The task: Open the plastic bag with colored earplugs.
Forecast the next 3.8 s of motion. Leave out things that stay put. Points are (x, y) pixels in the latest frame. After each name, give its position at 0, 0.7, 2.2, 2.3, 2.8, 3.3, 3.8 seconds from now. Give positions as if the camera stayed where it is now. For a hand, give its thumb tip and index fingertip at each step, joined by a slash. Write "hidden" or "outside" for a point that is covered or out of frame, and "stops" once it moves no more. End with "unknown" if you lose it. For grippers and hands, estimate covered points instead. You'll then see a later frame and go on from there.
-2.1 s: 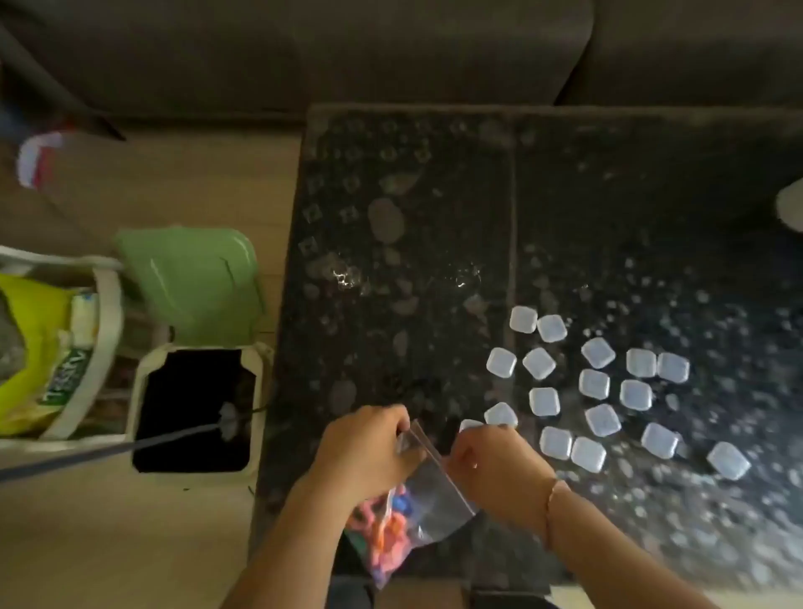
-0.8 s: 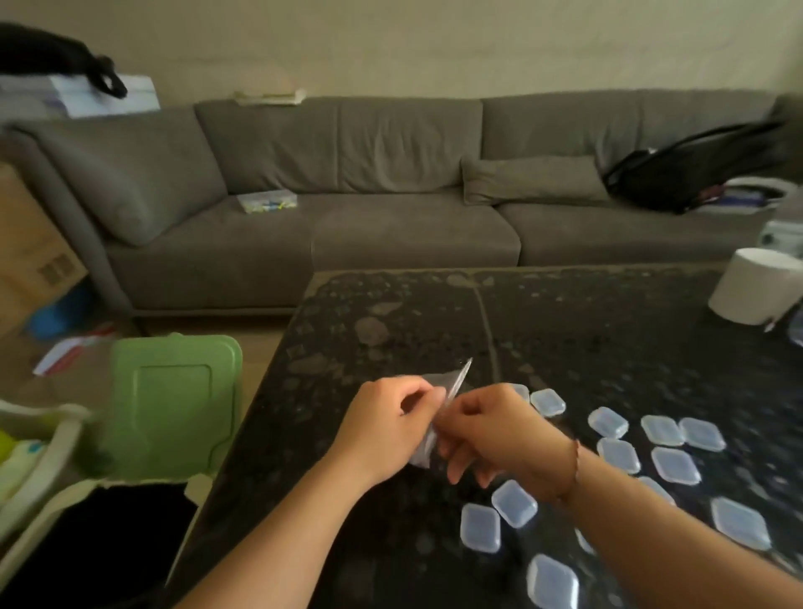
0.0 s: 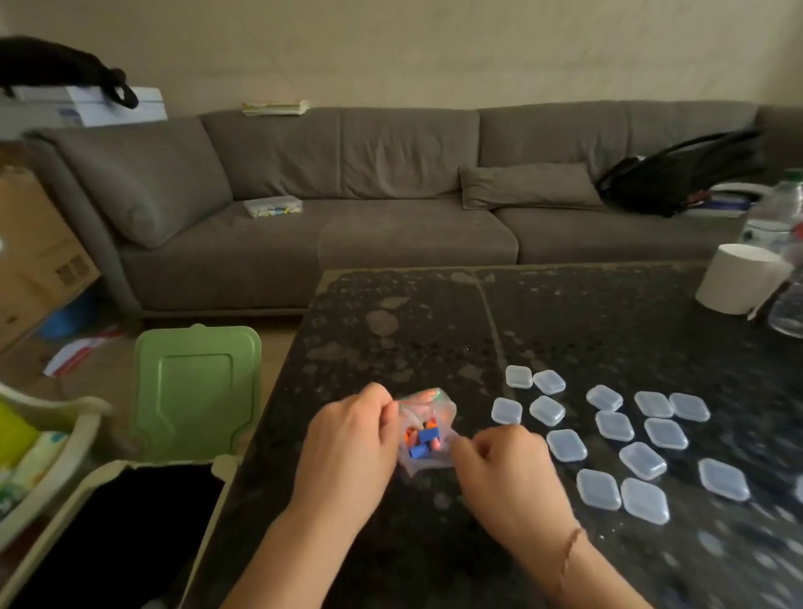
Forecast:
clear zip bag of colored earplugs: (425, 433) (445, 459) (416, 474) (414, 477) (405, 442) (400, 455) (397, 450)
left hand: (404, 399)/(400, 415) (437, 412)/(438, 420) (384, 417)/(390, 429) (379, 418)/(389, 431) (348, 386)/(361, 387) (354, 386)/(367, 391) (347, 392)/(358, 393)
right hand: (451, 436)/(470, 486) (490, 426)/(469, 420) (475, 439)/(448, 429) (471, 442)/(448, 431) (480, 439)/(463, 432) (468, 448)/(454, 440) (468, 441)/(454, 433)

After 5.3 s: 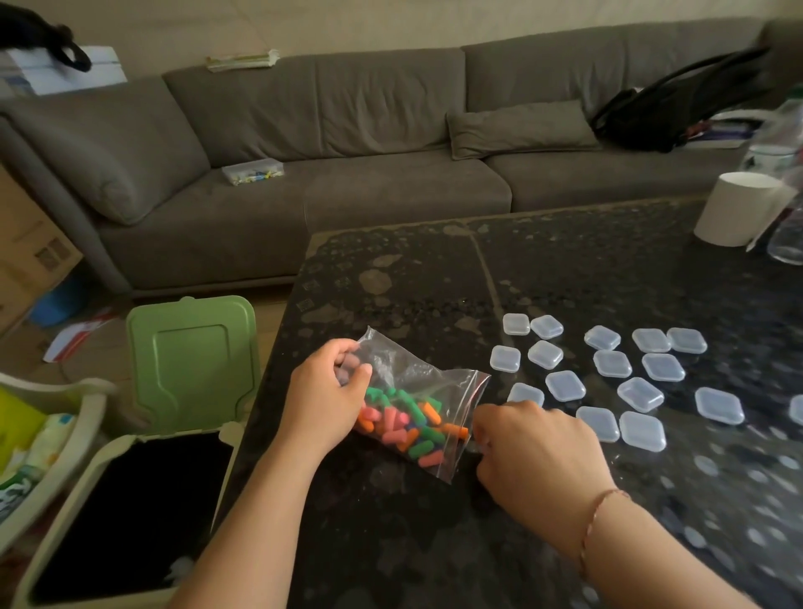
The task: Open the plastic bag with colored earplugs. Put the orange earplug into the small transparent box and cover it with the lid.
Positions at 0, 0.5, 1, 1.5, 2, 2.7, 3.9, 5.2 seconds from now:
clear zip bag of colored earplugs: (412, 404) (414, 403) (398, 390) (418, 417) (403, 411) (386, 405) stops
small transparent lidded box: hidden hidden hidden (561, 467) (531, 448) (497, 452) (490, 427) (340, 393)
orange foam earplug: (455, 431) (455, 431) (455, 431) (455, 431) (455, 431) hidden hidden (424, 434)
left hand: (365, 361)/(357, 338) (370, 361)/(354, 331) (474, 452)/(441, 350) (460, 456)/(432, 365) (406, 439)/(392, 411) (474, 419)/(523, 435) (503, 441)/(512, 416) (304, 352)/(357, 366)
right hand: (467, 432)/(463, 417) (477, 401)/(464, 389) (464, 391)/(466, 397) (539, 484)/(550, 442) (524, 459)/(518, 414) (504, 472)/(496, 442) (509, 433)/(513, 432) (417, 423)/(431, 421)

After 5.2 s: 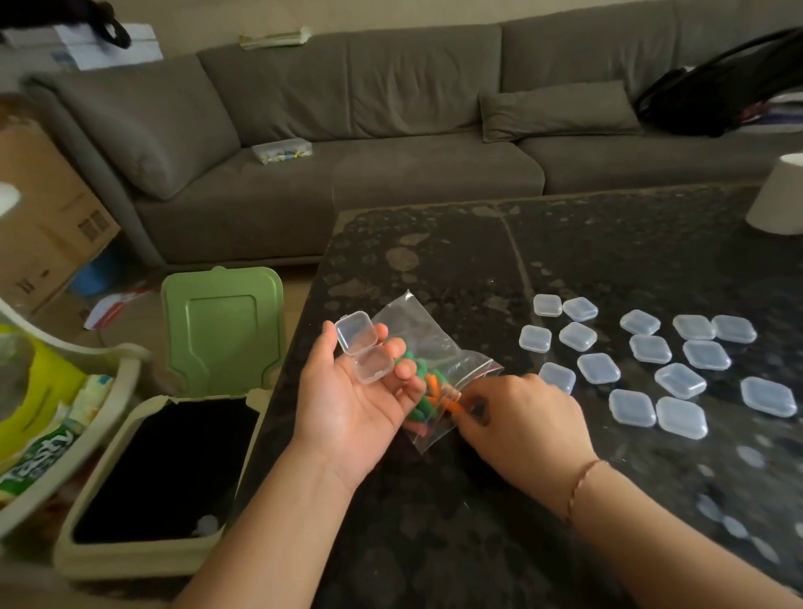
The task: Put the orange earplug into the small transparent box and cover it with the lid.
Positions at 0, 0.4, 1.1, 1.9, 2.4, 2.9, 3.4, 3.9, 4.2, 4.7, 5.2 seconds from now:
small transparent lidded box: (369, 359) (444, 379) (366, 345) (359, 348) (452, 383) (461, 393) (444, 388) (457, 395) (457, 393) (467, 391) (479, 384)
orange foam earplug: (452, 406) (458, 373) (365, 358) (355, 358) (449, 393) (453, 400) (434, 392) (448, 397) (450, 397) (456, 395) (597, 420)
orange foam earplug: hidden hidden hidden (448, 402) (461, 377) (463, 389) (449, 386) (461, 393) (463, 393) (473, 392) (613, 418)
left hand: (335, 316)/(388, 332) (414, 333)/(471, 345) (332, 309)/(385, 316) (327, 313)/(378, 319) (422, 337)/(477, 348) (445, 346)/(489, 354) (435, 331)/(471, 354) (448, 341)/(491, 362) (441, 340)/(488, 357) (479, 352)/(501, 346) (466, 350)/(522, 335)
right hand: (445, 395)/(458, 395) (453, 384)/(462, 392) (467, 414)/(453, 407) (443, 387)/(449, 393) (457, 384)/(471, 396) (483, 402)/(471, 320) (473, 395)/(453, 377) (461, 398)/(464, 400) (469, 398)/(468, 402) (463, 408)/(456, 360) (474, 385)/(474, 366)

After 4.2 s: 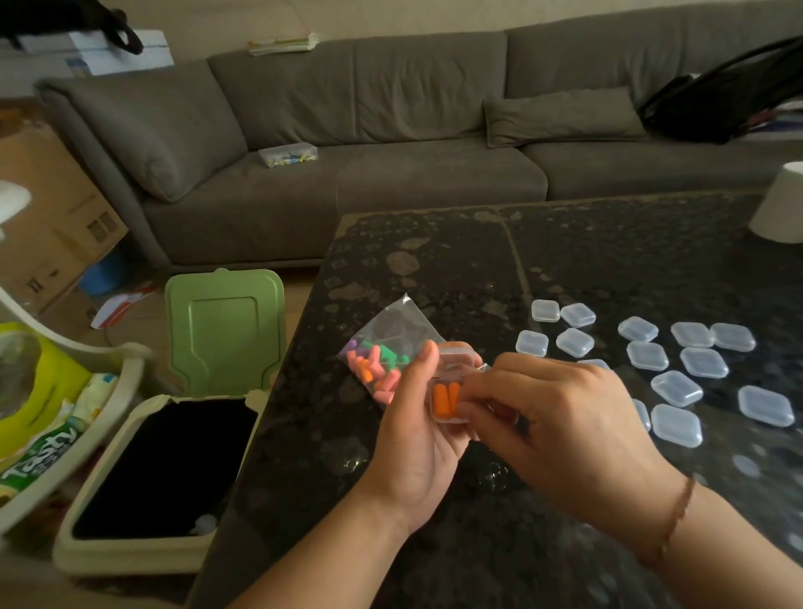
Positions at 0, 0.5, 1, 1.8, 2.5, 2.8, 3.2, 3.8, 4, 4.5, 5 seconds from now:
small transparent lidded box: (448, 397) (457, 395) (469, 388) (791, 463) stops
small transparent lidded box: (537, 413) (537, 413) (537, 413) (537, 413) (549, 390) (488, 339) (461, 328) (476, 345) (502, 379) (339, 321) (347, 335)
orange foam earplug: (440, 401) (446, 399) (584, 425) (781, 463) stops
orange foam earplug: (454, 397) (463, 397) (602, 425) (800, 464) stops
left hand: (433, 344)/(479, 362) (467, 357)/(492, 351) (457, 354)/(513, 340) (562, 439)/(558, 397) (585, 409)/(564, 371) (469, 326)/(510, 328) (445, 326)/(479, 319) (465, 341)/(500, 336) (490, 364)/(518, 363) (343, 297)/(362, 307) (355, 314)/(362, 318)
right hand: (458, 402)/(458, 406) (453, 412)/(447, 365) (464, 389)/(464, 370) (784, 499)/(794, 468) (562, 421)/(543, 375) (497, 358)/(484, 313) (485, 347)/(486, 324) (493, 349)/(496, 344) (502, 340)/(501, 332) (473, 396)/(459, 392) (425, 376)/(427, 372)

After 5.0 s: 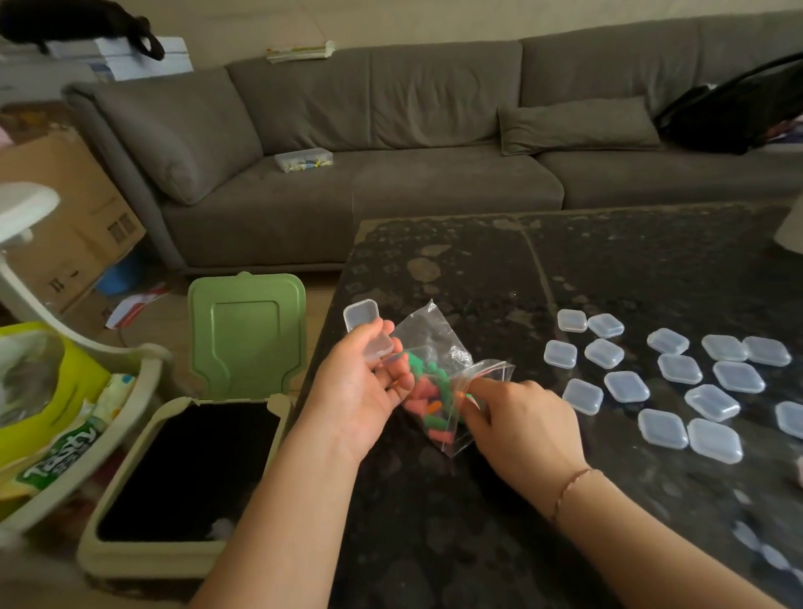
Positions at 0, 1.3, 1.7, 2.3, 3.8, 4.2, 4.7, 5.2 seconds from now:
small transparent lidded box: (374, 342) (481, 377) (379, 334) (392, 352) (481, 377) (479, 370) stops
orange foam earplug: hidden (480, 379) (382, 335) (390, 354) (475, 380) (475, 374) (482, 371) (475, 372)
left hand: (389, 321)/(395, 326) (460, 337)/(513, 354) (358, 309)/(405, 315) (379, 322)/(419, 338) (458, 340)/(512, 358) (456, 343)/(516, 344) (464, 344)/(518, 352) (465, 349)/(517, 353)
right hand: (458, 385)/(458, 380) (491, 393)/(485, 379) (473, 413)/(456, 400) (430, 401)/(447, 413) (509, 376)/(492, 361) (496, 376)/(485, 342) (479, 377)/(491, 380) (476, 371)/(488, 389)

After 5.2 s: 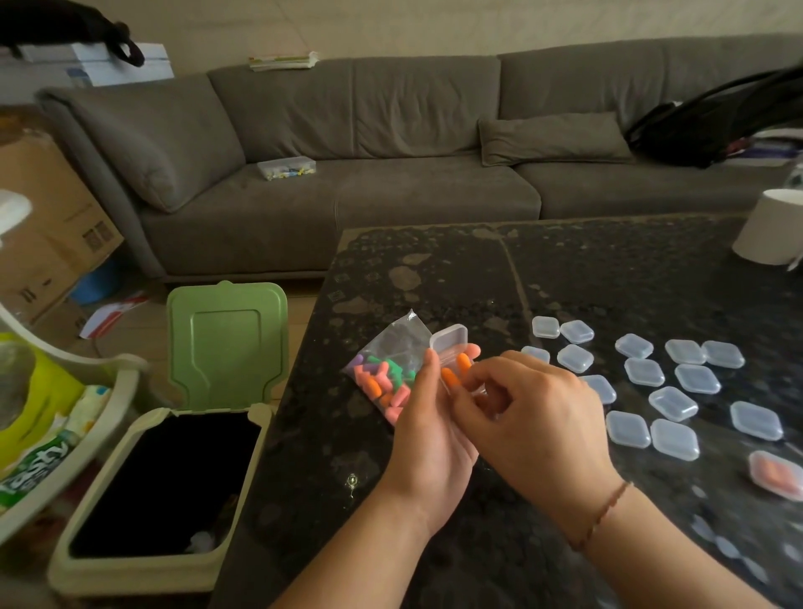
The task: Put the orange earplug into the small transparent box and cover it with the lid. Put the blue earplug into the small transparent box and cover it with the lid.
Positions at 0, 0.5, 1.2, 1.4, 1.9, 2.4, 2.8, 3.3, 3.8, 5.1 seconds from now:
small transparent lidded box: (458, 372) (462, 373) (461, 376) (457, 375) (530, 399) (730, 480) stops
small transparent lidded box: (552, 399) (552, 399) (552, 399) (552, 399) (552, 399) (552, 399) (552, 399) (553, 400) (491, 397) (469, 377)
orange foam earplug: (450, 378) (452, 378) (451, 380) (448, 376) (524, 399) (724, 479) stops
orange foam earplug: (464, 363) (470, 366) (466, 376) (460, 373) (536, 399) (738, 481) stops
left hand: (439, 356)/(489, 359) (443, 354)/(491, 358) (421, 339)/(487, 353) (452, 353)/(487, 349) (509, 376)/(516, 351) (478, 374)/(491, 369) (353, 382)/(339, 368) (347, 364)/(337, 330) (440, 346)/(447, 348) (455, 367)/(487, 376)
right hand: (448, 377)/(461, 394) (462, 367)/(471, 370) (477, 394)/(461, 323) (467, 412)/(456, 383) (532, 422)/(541, 398) (730, 517)/(741, 488) (556, 498)/(546, 473) (525, 403)/(523, 363) (484, 412)/(483, 377) (481, 382)/(489, 379)

